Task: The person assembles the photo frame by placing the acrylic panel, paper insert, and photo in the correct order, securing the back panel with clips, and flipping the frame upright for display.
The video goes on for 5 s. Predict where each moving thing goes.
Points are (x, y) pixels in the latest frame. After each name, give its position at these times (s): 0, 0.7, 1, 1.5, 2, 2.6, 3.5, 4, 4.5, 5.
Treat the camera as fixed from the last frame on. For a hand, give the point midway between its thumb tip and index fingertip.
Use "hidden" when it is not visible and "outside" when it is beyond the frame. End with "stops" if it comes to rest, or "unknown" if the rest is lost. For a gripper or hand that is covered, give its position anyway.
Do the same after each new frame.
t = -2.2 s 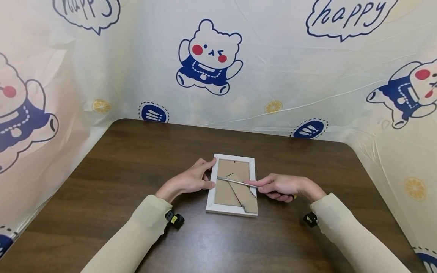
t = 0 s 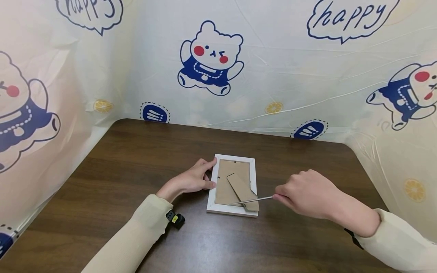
screwdriver with black and yellow handle: (276, 196) (274, 196) (273, 196) (272, 196) (271, 196) (269, 194) (261, 192) (265, 188) stops
right hand: (276, 201) (273, 200) (272, 200) (272, 199) (272, 201) (268, 197) (264, 193) (260, 190) (265, 192) (265, 194)

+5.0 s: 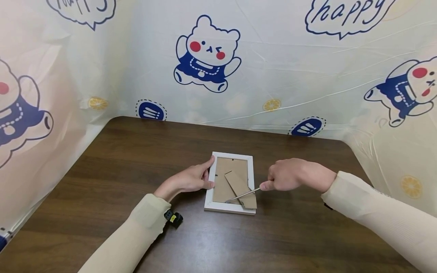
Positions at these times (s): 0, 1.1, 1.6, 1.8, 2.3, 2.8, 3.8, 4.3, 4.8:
screwdriver with black and yellow handle: (264, 187) (266, 195) (268, 200) (269, 201) (269, 203) (269, 203) (279, 191) (290, 187) (293, 190)
right hand: (262, 192) (270, 199) (271, 204) (272, 205) (271, 207) (272, 208) (278, 198) (288, 195) (290, 198)

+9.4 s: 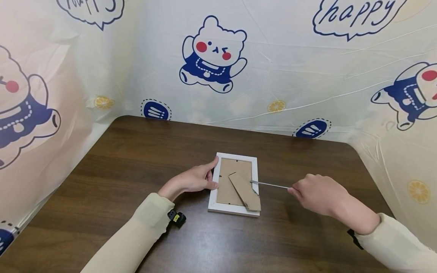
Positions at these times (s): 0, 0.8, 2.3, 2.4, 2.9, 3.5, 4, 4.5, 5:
screwdriver with black and yellow handle: (292, 188) (292, 188) (307, 178) (308, 175) (305, 165) (301, 160) (302, 160) (300, 160) (298, 160)
right hand: (290, 197) (293, 197) (302, 185) (302, 182) (297, 169) (295, 165) stops

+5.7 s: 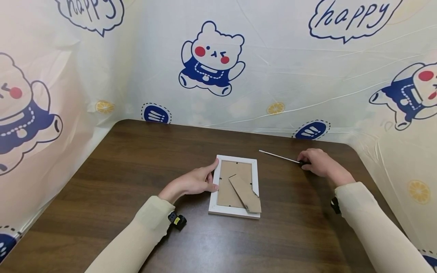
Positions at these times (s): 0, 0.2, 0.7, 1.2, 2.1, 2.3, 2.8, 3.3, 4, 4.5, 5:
white wooden photo frame: (235, 186) (235, 186) (235, 186) (235, 186) (235, 186) (235, 186) (235, 186) (235, 186) (234, 180) (231, 176) (225, 168)
left hand: (212, 173) (212, 173) (212, 173) (213, 173) (209, 187) (210, 191) (211, 195) (213, 196) (212, 185) (210, 175) (204, 166)
right hand: (295, 165) (295, 165) (293, 165) (281, 157) (258, 155) (254, 157) (247, 161) (246, 162) (246, 161) (247, 157) (248, 150)

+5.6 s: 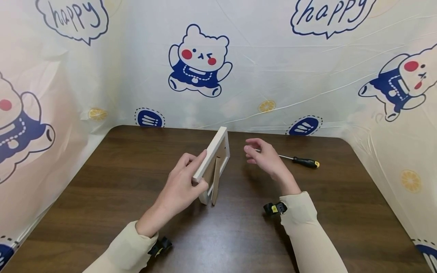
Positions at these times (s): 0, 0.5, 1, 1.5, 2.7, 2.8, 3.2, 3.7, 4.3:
white wooden photo frame: (214, 165) (216, 163) (221, 164) (228, 166) (231, 175) stops
left hand: (197, 165) (204, 168) (211, 174) (218, 182) (219, 190) (218, 190) (213, 188) (210, 188) (208, 190)
right hand: (239, 145) (238, 143) (239, 141) (239, 141) (243, 150) (243, 150) (243, 151) (245, 153) (244, 156)

